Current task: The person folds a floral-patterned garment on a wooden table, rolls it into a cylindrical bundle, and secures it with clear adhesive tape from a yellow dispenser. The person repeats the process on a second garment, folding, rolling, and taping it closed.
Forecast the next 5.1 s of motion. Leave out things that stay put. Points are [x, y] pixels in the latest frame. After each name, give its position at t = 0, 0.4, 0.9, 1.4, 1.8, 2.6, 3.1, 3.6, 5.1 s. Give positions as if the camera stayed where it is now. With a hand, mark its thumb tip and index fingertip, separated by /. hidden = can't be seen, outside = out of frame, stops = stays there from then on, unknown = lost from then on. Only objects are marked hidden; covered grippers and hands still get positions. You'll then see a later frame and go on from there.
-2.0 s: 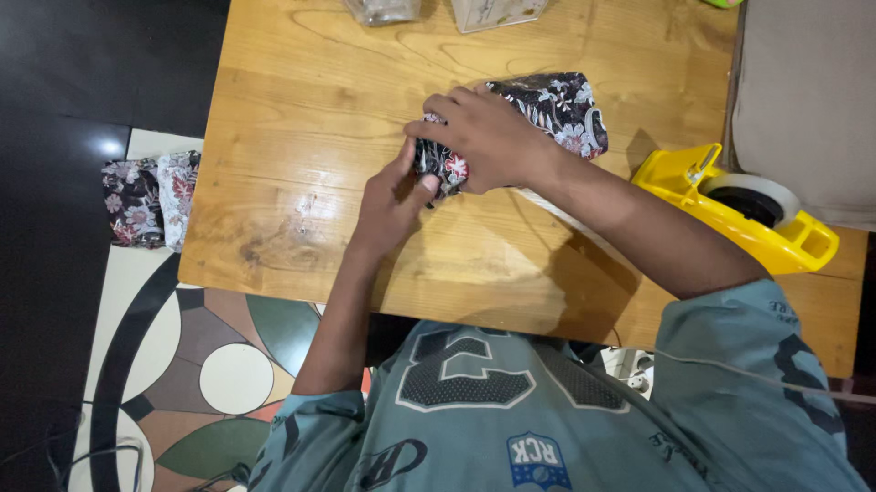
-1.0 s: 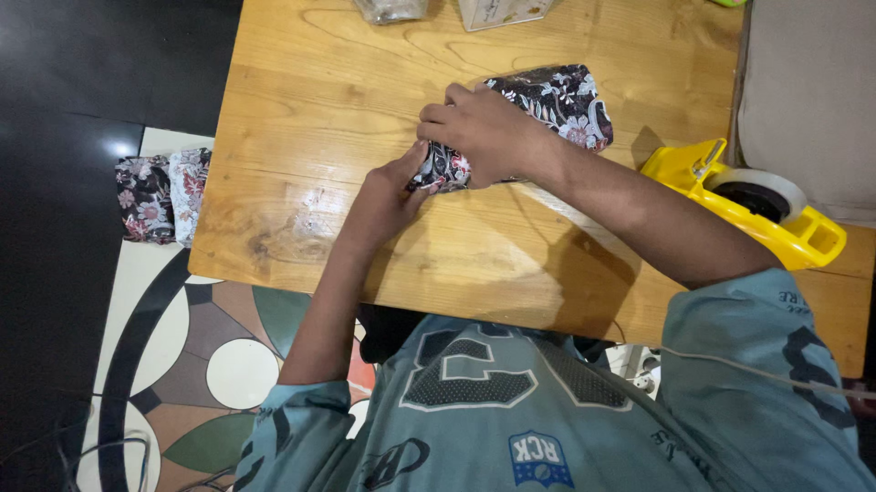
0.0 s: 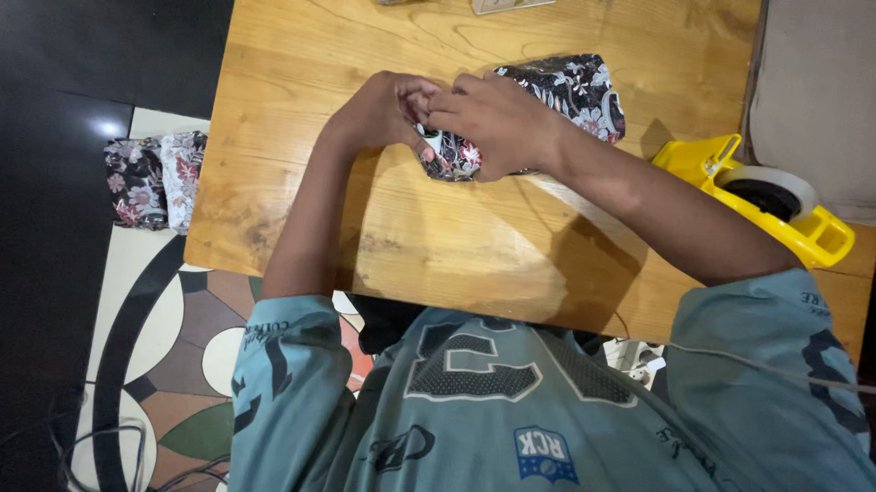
black floral paper-wrapped package: [521, 118] [525, 116] [522, 127] [523, 128] [528, 117] [540, 99] [548, 85] [560, 87] [548, 92]
left hand: [429, 161]/[445, 101] [438, 176]/[475, 100] [452, 198]/[483, 83] [463, 194]/[484, 110] [477, 157]/[479, 88] [478, 142]/[498, 99] [512, 165]/[545, 104] [551, 185]/[574, 132] [497, 192]/[515, 174]
right hand: [475, 175]/[430, 123] [485, 172]/[432, 134] [492, 201]/[439, 183] [508, 196]/[464, 175] [519, 174]/[480, 122] [511, 170]/[513, 105] [543, 163]/[541, 133] [555, 190]/[592, 142] [559, 206]/[556, 183]

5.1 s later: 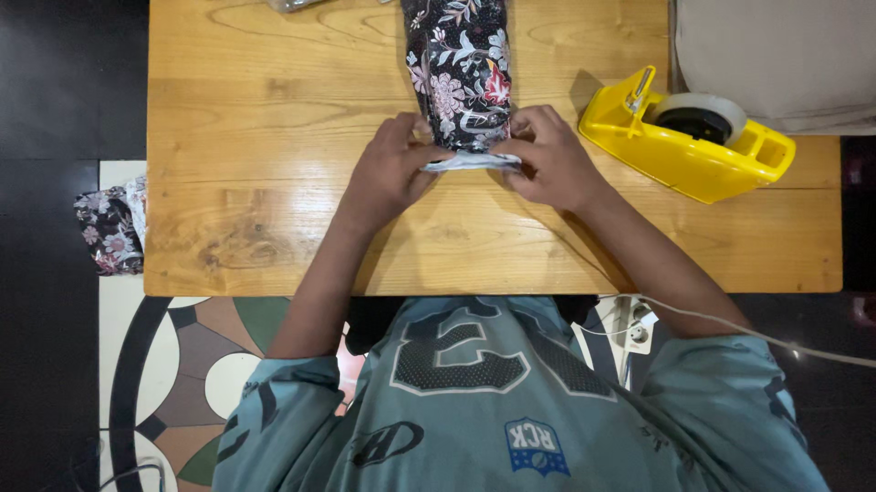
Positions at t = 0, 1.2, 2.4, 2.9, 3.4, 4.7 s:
black floral paper-wrapped package: [460, 66] [454, 59] [455, 63] [453, 63] [444, 85] [428, 95]
left hand: [435, 176]/[447, 155] [401, 107]/[423, 47] [386, 94]/[396, 102] [332, 85]/[385, 113] [375, 151]/[373, 158] [335, 134]/[336, 126]
right hand: [505, 176]/[495, 154] [438, 123]/[435, 66] [401, 97]/[395, 55] [399, 128]/[396, 59] [446, 150]/[391, 64] [429, 148]/[383, 61]

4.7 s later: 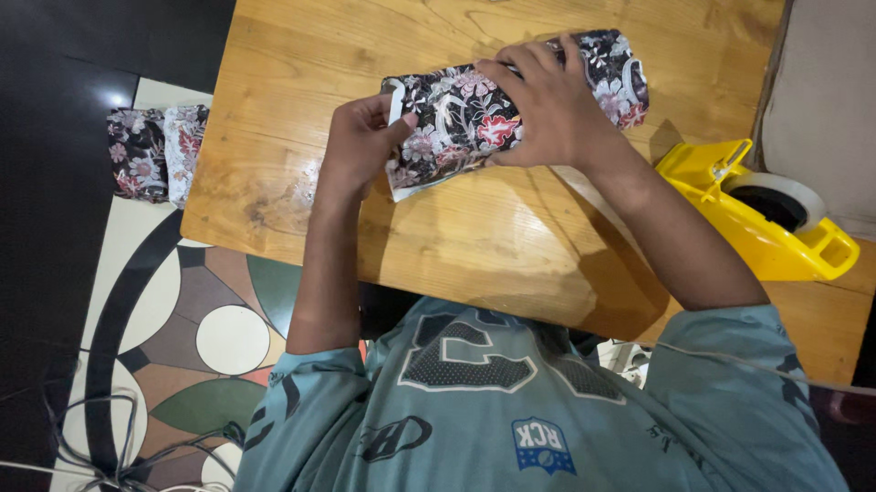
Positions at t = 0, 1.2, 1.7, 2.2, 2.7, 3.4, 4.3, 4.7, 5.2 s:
black floral paper-wrapped package: [515, 112] [483, 116] [491, 119] [493, 121] [488, 120] [491, 117] [488, 122] [495, 120] [497, 120]
left hand: [413, 122]/[414, 114] [469, 168]/[486, 69] [472, 169]/[486, 72] [468, 169]/[480, 76] [467, 166]/[483, 74] [381, 103]/[341, 72] [457, 138]/[431, 95] [443, 160]/[424, 115] [392, 113]/[381, 112]
right hand: [496, 162]/[484, 66] [573, 135]/[572, 59] [585, 150]/[589, 131] [579, 139]/[577, 134] [589, 122]/[573, 121] [483, 167]/[498, 76] [458, 164]/[425, 90] [458, 163]/[430, 99] [469, 162]/[429, 96]

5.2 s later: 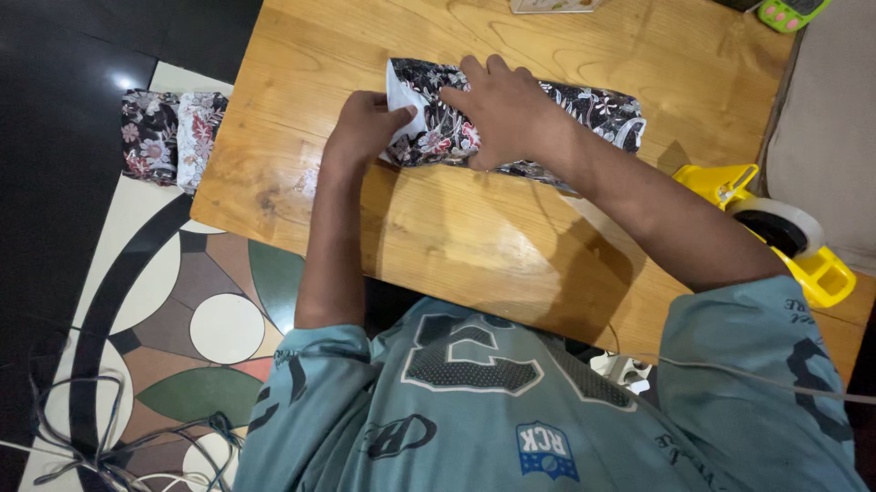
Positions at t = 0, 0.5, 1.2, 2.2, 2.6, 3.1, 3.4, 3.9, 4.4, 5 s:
black floral paper-wrapped package: [515, 123] [518, 127] [529, 123] [545, 102] [551, 101] [555, 99] [555, 99] [555, 102] [554, 99] [557, 107]
left hand: [410, 110]/[398, 108] [437, 118]/[435, 120] [455, 177]/[439, 111] [452, 119]/[466, 62] [443, 110]/[449, 76] [444, 110]/[445, 80] [432, 126]/[443, 97] [452, 149]/[450, 106] [491, 205]/[444, 120] [459, 166]/[455, 124]
right hand: [485, 163]/[450, 95] [474, 161]/[439, 76] [479, 159]/[439, 101] [486, 170]/[452, 122] [472, 174]/[462, 133] [475, 162]/[464, 128] [469, 163]/[466, 130] [465, 157]/[455, 116] [472, 155]/[451, 102] [500, 171]/[452, 111]

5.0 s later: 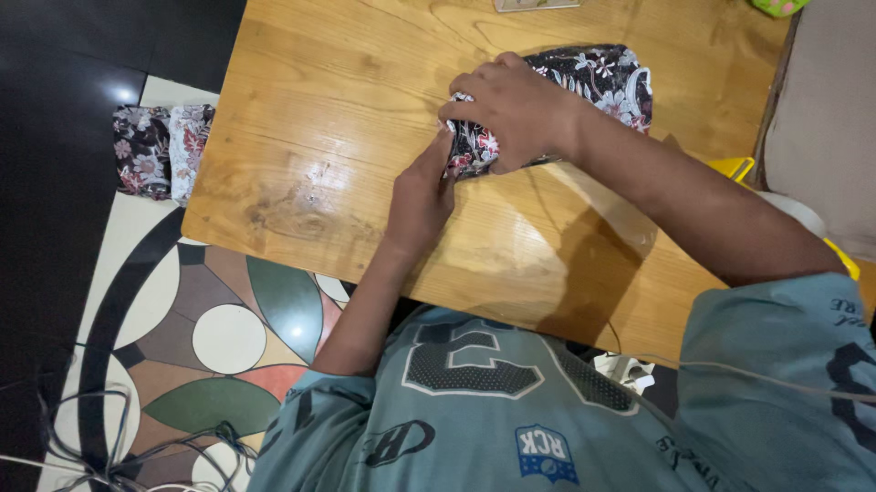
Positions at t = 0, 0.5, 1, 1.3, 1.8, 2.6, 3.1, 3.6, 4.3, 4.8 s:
black floral paper-wrapped package: [549, 109] [550, 111] [549, 107] [550, 107] [552, 106] [557, 100] [549, 104] [526, 110] [509, 70] [518, 72]
left hand: [453, 170]/[448, 127] [467, 200]/[453, 136] [444, 154]/[456, 129] [451, 133]/[451, 122] [451, 135]/[453, 118] [457, 139]/[454, 110] [456, 156]/[475, 79] [456, 166]/[482, 87] [485, 136]/[464, 55] [504, 155]/[481, 52]
right hand: [494, 173]/[445, 115] [497, 172]/[453, 117] [494, 169]/[458, 116] [496, 169]/[459, 113] [492, 168]/[462, 108] [502, 167]/[473, 119] [502, 179]/[466, 148] [493, 188]/[455, 136] [497, 171]/[554, 50] [505, 157]/[543, 75]

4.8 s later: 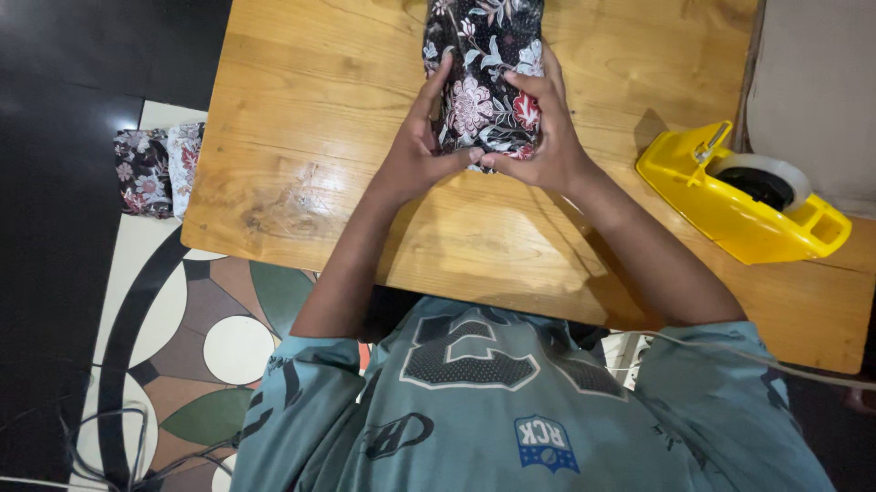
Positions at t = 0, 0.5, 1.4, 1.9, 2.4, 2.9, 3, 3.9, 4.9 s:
black floral paper-wrapped package: [485, 75] [502, 72] [506, 69] [505, 68] [500, 72] [498, 73] [499, 75] [495, 91] [493, 99]
left hand: [480, 158]/[445, 59] [483, 164]/[464, 72] [471, 141]/[428, 65] [479, 131]/[438, 49] [478, 137]/[454, 56] [468, 158]/[462, 84] [459, 169]/[456, 70] [493, 160]/[466, 17] [482, 170]/[462, 24]
right hand: [483, 159]/[509, 76] [513, 111]/[537, 49] [476, 137]/[579, 39] [474, 138]/[563, 44] [472, 154]/[548, 79] [471, 158]/[526, 85] [476, 161]/[501, 100] [493, 164]/[562, 31] [494, 181]/[564, 39]

